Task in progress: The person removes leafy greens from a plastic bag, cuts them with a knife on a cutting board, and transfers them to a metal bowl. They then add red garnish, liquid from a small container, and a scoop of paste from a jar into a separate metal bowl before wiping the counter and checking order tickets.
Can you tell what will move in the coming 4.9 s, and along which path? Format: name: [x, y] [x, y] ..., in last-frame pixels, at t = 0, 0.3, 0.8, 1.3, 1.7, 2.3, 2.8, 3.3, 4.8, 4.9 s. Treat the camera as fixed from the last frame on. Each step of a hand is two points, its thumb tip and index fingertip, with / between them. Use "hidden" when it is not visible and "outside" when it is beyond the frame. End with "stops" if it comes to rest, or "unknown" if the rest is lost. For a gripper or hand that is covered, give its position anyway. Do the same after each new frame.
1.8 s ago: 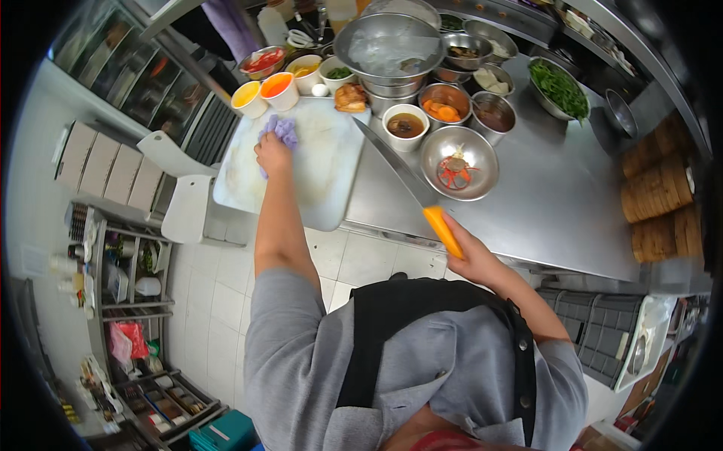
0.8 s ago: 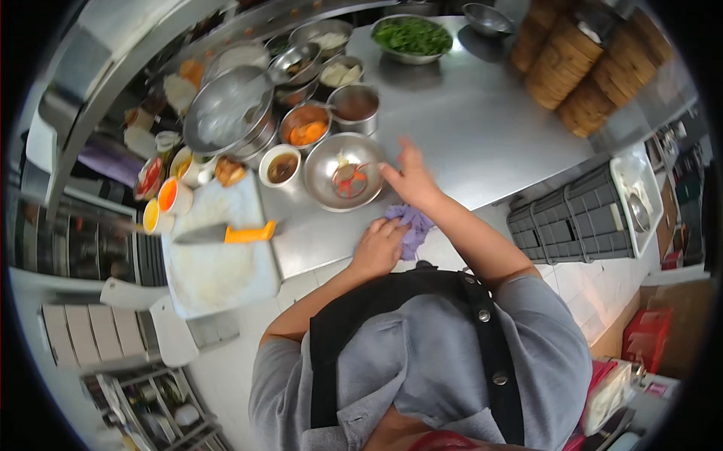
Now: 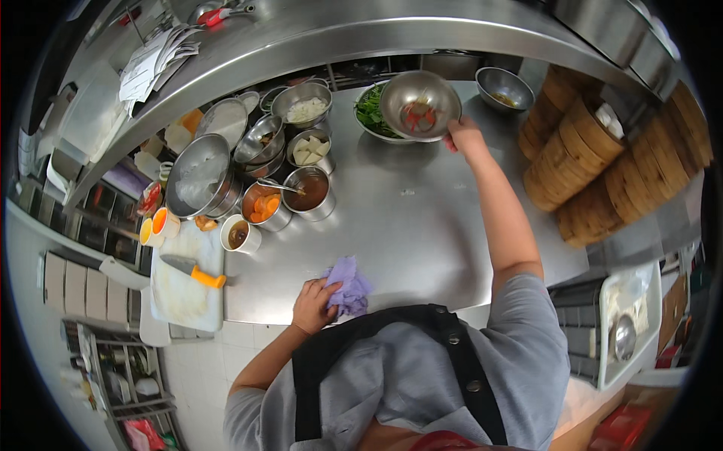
purple cloth: [348, 286] [343, 285] [318, 263] [391, 257] [368, 252] [363, 237] [491, 296] [505, 273] stops
metal bowl with red garnish: [420, 106] [418, 87] [415, 89] [415, 89] [414, 86] [517, 253] [555, 418] [591, 438] [648, 313] [649, 314]
left hand: [334, 306]/[338, 284] [330, 306]/[334, 282] [313, 283]/[307, 262] [371, 276]/[376, 251] [353, 277]/[352, 250] [343, 254]/[342, 235] [475, 281]/[487, 273] [577, 351]/[579, 343] [632, 331]/[629, 324] [633, 332]/[630, 324]
right hand: [448, 122]/[447, 130] [430, 94]/[430, 106] [411, 146]/[411, 137] [425, 171]/[428, 155] [421, 108]/[415, 104] [507, 283]/[509, 282] [529, 425]/[533, 423] [565, 450]/[570, 449] [654, 340]/[655, 338] [656, 330]/[657, 328]

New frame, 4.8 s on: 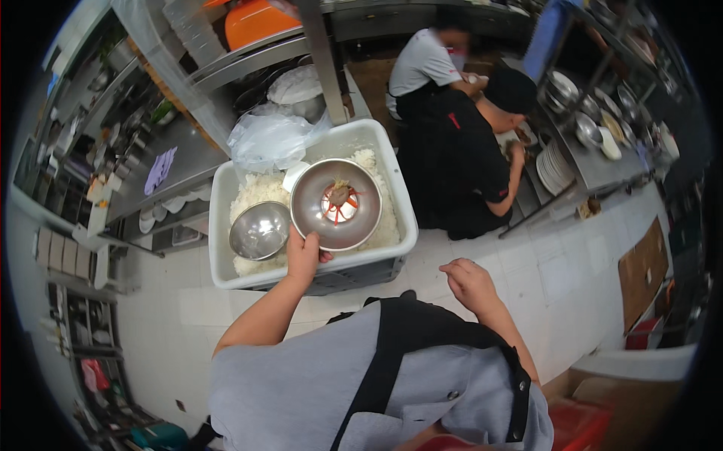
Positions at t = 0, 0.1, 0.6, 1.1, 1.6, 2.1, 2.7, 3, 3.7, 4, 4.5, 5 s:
metal bowl with red garnish: [336, 204] [338, 206] [321, 208] [316, 225] [320, 226] [324, 214] [325, 209] [321, 202] [340, 351] [331, 392] [331, 316] [363, 219]
pinch of pale ginger shreds: hidden hidden hidden hidden hidden hidden hidden hidden [332, 335] [320, 380] [322, 296] hidden
left hand: [313, 233]/[309, 223] [314, 235]/[307, 222] [306, 241]/[289, 230] [311, 260]/[289, 255] [316, 266]/[292, 267] [320, 258]/[298, 260] [319, 251]/[297, 252] [317, 244]/[295, 244] [327, 379]/[312, 364] [329, 415]/[314, 402] [320, 359]/[304, 344] [337, 262]/[314, 254]
right hand: [449, 279]/[445, 274] [452, 261]/[447, 255] [395, 149]/[388, 144] [344, 65]/[344, 63] [306, 67]/[306, 65] [300, 68]/[300, 66] [309, 58]/[309, 58] [352, 47]/[348, 47] [328, 323]/[320, 323] [308, 374]/[303, 372] [314, 283]/[308, 280] [347, 214]/[345, 215]

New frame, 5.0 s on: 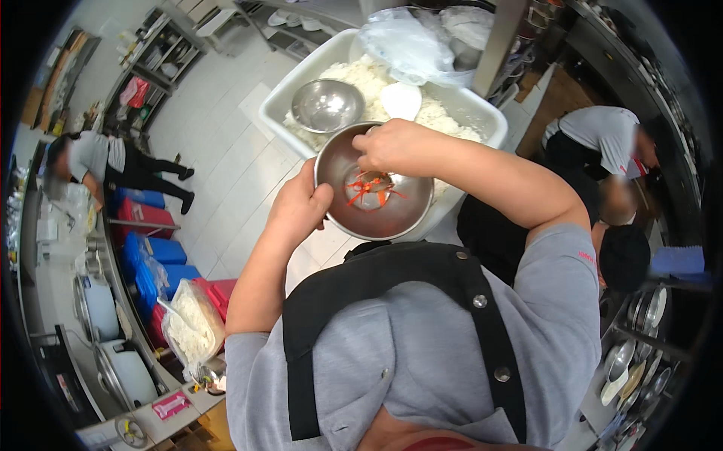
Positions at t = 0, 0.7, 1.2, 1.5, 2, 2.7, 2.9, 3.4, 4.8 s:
metal bowl with red garnish: [374, 182] [399, 168] [386, 160] [340, 169] [286, 182] [195, 192] [191, 167] [185, 109] outside
left hand: [324, 189]/[324, 165] [348, 171]/[346, 147] [334, 168]/[333, 148] [295, 189]/[301, 172] [252, 210]/[255, 195] [189, 214]/[195, 206] [180, 189]/[186, 182] [174, 128]/[178, 124] outside
right hand: [380, 164]/[378, 162] [402, 161]/[397, 158] [423, 136]/[414, 128] [583, 45]/[588, 42] [563, 32]/[577, 32] [259, 83]/[258, 60] [277, 56]/[277, 39] [287, 23]/[295, 10] [310, 4]/outside

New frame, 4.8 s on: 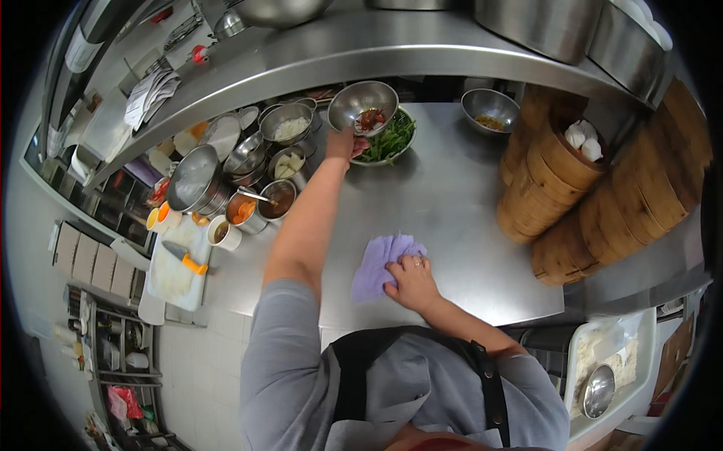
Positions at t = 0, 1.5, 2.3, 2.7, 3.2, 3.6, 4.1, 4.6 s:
purple cloth: [384, 263] [230, 272] [233, 271] [217, 279] stops
metal bowl with red garnish: [363, 109] [344, 126] stops
white order ticket: hidden [58, 81] [58, 81] [58, 81] [106, 68] [161, 84] hidden hidden
left hand: [353, 128]/[361, 133] [239, 280]/[238, 265] [247, 284]/[242, 265] [203, 275]/[206, 267] [194, 273]/[196, 271] stops
right hand: [389, 285]/[391, 267] [235, 298]/[232, 289] [253, 299]/[249, 288] [108, 9]/outside [153, 19]/outside [202, 42]/[218, 34] [69, 140]/[70, 121] [67, 132]/[67, 122]

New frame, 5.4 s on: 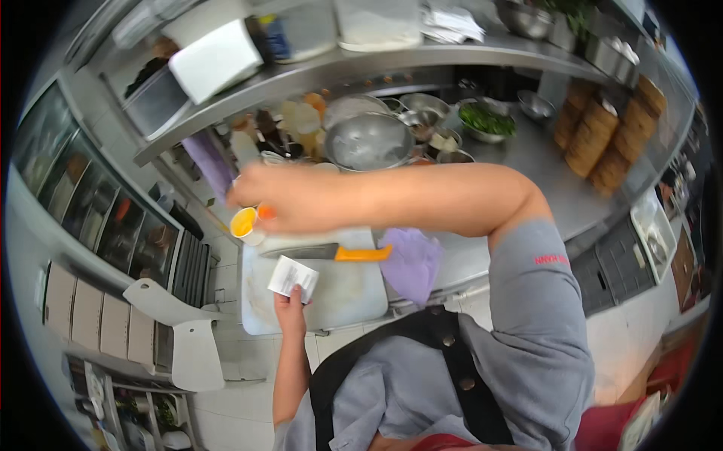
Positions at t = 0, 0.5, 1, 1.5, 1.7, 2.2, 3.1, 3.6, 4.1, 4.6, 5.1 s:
white order ticket: [293, 278] [307, 278] [299, 278] [265, 355] [265, 334] [454, 214] [416, 208] [418, 194] [440, 178] [450, 177] [449, 179]
white order ticket: outside outside [173, 74] [179, 203] [192, 254] [463, 179] [503, 32] [449, 12] [457, 23] stops
white order ticket: [146, 16] [146, 16] hidden hidden hidden hidden [377, 186] [381, 162] [392, 150] [398, 140] [403, 140]
left hand: [295, 286]/[288, 276] [311, 285]/[307, 276] [304, 282]/[297, 269] [271, 362]/[252, 356] [269, 339]/[235, 327] [438, 198]/[439, 189] [387, 204]/[387, 189] [384, 187]/[381, 175] [407, 164]/[412, 151] [420, 157]/[420, 147] [420, 163]/[419, 152]
right hand: [271, 222]/[246, 207] outside unknown

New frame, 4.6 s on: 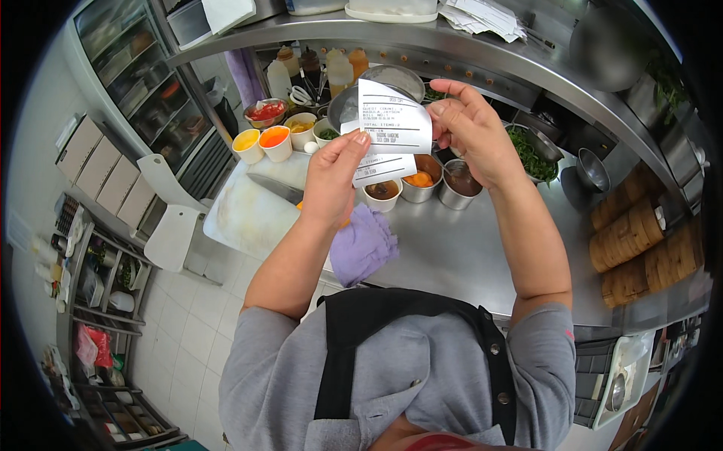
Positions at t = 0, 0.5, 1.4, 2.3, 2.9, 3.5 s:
white order ticket: [382, 168] [383, 170] outside outside outside outside
white order ticket: [394, 118] [397, 122] outside outside hidden hidden
left hand: [361, 136]/[376, 127] [362, 142]/[375, 132] outside outside outside unknown
right hand: [435, 109]/[433, 91] [417, 131]/[414, 95] outside outside unknown

